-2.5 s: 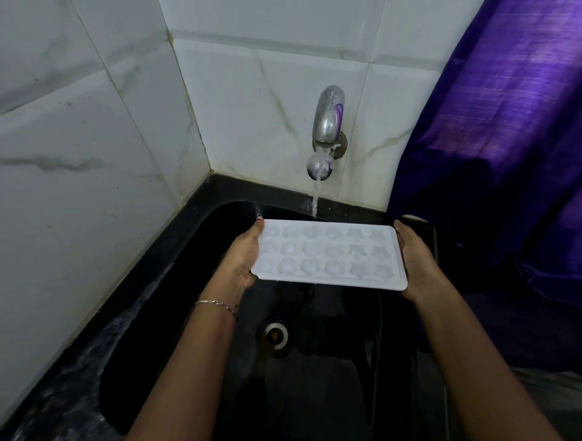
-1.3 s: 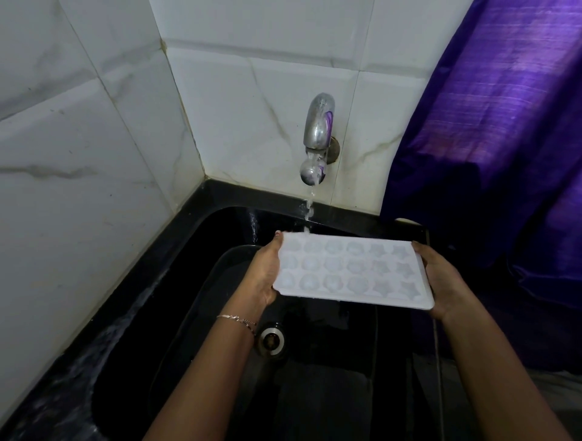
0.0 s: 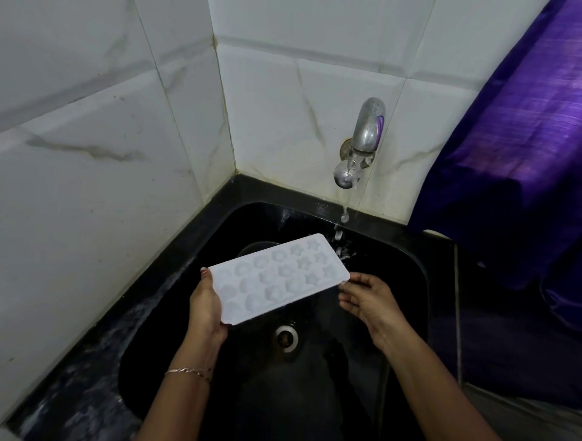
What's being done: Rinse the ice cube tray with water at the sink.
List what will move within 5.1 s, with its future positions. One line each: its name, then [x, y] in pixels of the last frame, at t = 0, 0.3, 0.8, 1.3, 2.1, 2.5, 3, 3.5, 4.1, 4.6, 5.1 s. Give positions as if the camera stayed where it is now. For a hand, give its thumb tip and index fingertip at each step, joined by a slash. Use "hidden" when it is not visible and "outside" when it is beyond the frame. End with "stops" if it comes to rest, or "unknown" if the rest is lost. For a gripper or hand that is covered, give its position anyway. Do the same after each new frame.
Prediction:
white plastic ice cube tray: [277, 277] [282, 273] [294, 262] [304, 259] [329, 252] [341, 247] [351, 247] [375, 247] [357, 261] [270, 300] [258, 279]
left hand: [207, 267]/[230, 271] [212, 262]/[235, 266] [224, 250]/[247, 255] [235, 244]/[256, 250] [261, 233]/[281, 242] [276, 225]/[295, 236] [288, 223]/[308, 233] [310, 215]/[328, 228] [291, 233]/[311, 246] [195, 290]/[220, 294] [183, 282]/[208, 282]
right hand: [339, 283]/[342, 277] [343, 277]/[346, 272] [354, 269]/[356, 265] [366, 267]/[367, 263] [392, 267]/[392, 264] [405, 265]/[407, 263] [417, 266]/[414, 266] [441, 272]/[437, 272] [425, 281]/[419, 281] [341, 300]/[339, 299] [328, 280]/[329, 272]

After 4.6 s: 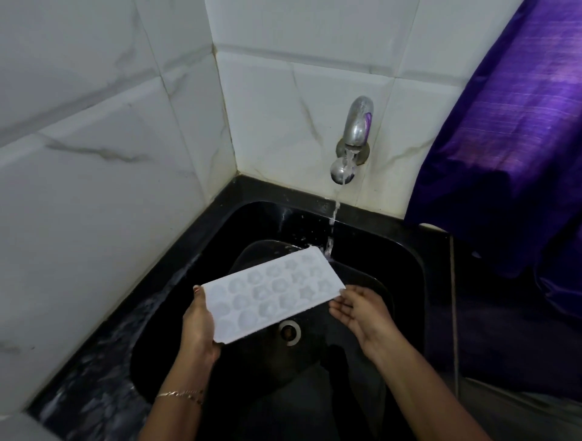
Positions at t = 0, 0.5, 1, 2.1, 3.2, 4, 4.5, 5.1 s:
white plastic ice cube tray: [272, 293] [260, 273] [276, 259] [311, 235] [338, 224] [362, 225] [374, 227] [308, 277]
left hand: [200, 284]/[224, 289] [189, 277]/[212, 277] [208, 263]/[230, 262] [247, 231]/[269, 235] [275, 211]/[295, 218] [300, 206]/[316, 214] [312, 203]/[330, 215] [238, 255]/[260, 265]
right hand: [340, 291]/[338, 290] [326, 272]/[327, 265] [341, 257]/[339, 254] [374, 238]/[370, 236] [399, 237]/[395, 234] [422, 241]/[419, 238] [435, 250]/[432, 246] [400, 260]/[396, 255]

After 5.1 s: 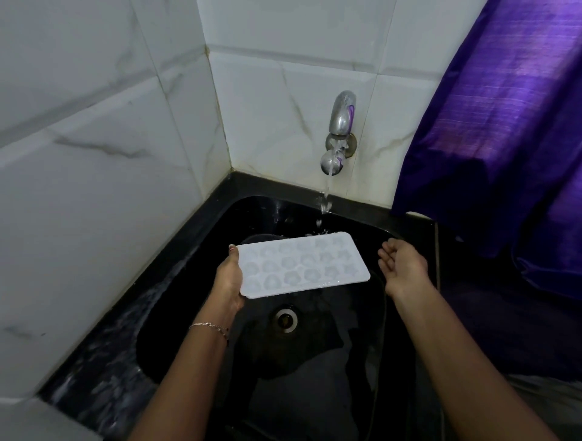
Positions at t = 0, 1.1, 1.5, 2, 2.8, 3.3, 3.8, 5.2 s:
white plastic ice cube tray: [302, 264] [262, 261] [268, 264] [285, 287] [322, 325] [329, 330] [323, 320] [327, 312]
left hand: [235, 244]/[256, 254] [193, 242]/[216, 253] [197, 245]/[222, 255] [212, 261]/[237, 275] [237, 298]/[266, 316] [243, 302]/[271, 320] [243, 287]/[269, 304] [246, 281]/[274, 295]
right hand: [387, 244]/[383, 239] [337, 147]/[320, 157] [331, 187]/[322, 194] [344, 274]/[327, 269] [396, 313]/[370, 302] [406, 326]/[373, 299] [372, 318]/[350, 299] [355, 313]/[331, 294]

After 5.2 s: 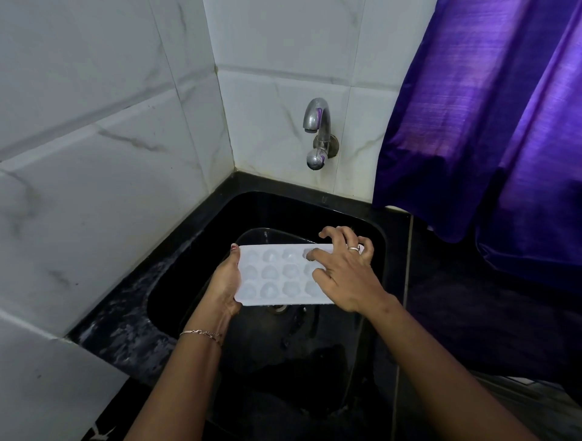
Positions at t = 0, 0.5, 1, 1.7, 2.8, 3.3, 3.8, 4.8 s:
white plastic ice cube tray: [303, 273] [303, 269] [307, 267] [317, 269] [325, 268] [325, 267] [329, 270] [313, 270]
left hand: [238, 244]/[260, 257] [239, 239]/[261, 254] [239, 236]/[264, 249] [245, 242]/[268, 255] [252, 243]/[277, 255] [251, 244]/[276, 256] [253, 245]/[279, 257] [242, 248]/[271, 259]
right hand: [320, 266]/[306, 257] [320, 263]/[305, 254] [307, 260]/[297, 249] [306, 260]/[292, 254] [293, 261]/[289, 258] [294, 258]/[287, 260] [275, 269]/[268, 260] [335, 263]/[319, 246]

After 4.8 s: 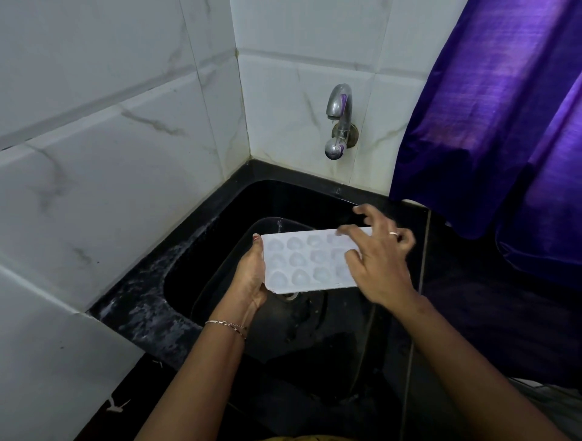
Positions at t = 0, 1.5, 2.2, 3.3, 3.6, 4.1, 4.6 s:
white plastic ice cube tray: [329, 259] [311, 240] [314, 245] [320, 243] [317, 243] [320, 245] [331, 246]
left hand: [259, 234]/[287, 247] [245, 219]/[268, 226] [249, 221]/[272, 231] [253, 219]/[275, 229] [250, 220]/[273, 229] [252, 220]/[275, 229] [261, 221]/[284, 232]
right hand: [353, 253]/[337, 236] [362, 230]/[352, 228] [354, 228]/[338, 244] [331, 233]/[321, 247] [334, 233]/[324, 248] [337, 233]/[323, 246] [319, 235]/[316, 256]

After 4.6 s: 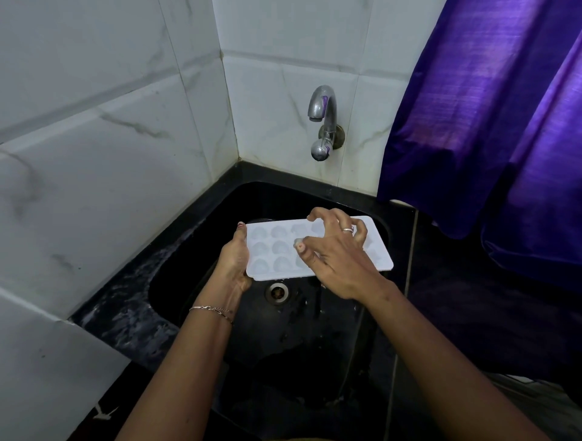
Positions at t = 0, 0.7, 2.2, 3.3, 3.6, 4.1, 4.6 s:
white plastic ice cube tray: [315, 247] [316, 246] [323, 246] [307, 243] [293, 243] stops
left hand: [245, 223]/[268, 234] [246, 219]/[270, 231] [250, 221]/[276, 233] [238, 222]/[260, 233] [227, 222]/[249, 231] stops
right hand: [299, 237]/[299, 258] [301, 233]/[292, 244] [262, 253]/[261, 253] [296, 251]/[300, 237] [346, 256]/[353, 246] [343, 258]/[345, 256] [341, 264]/[342, 260]

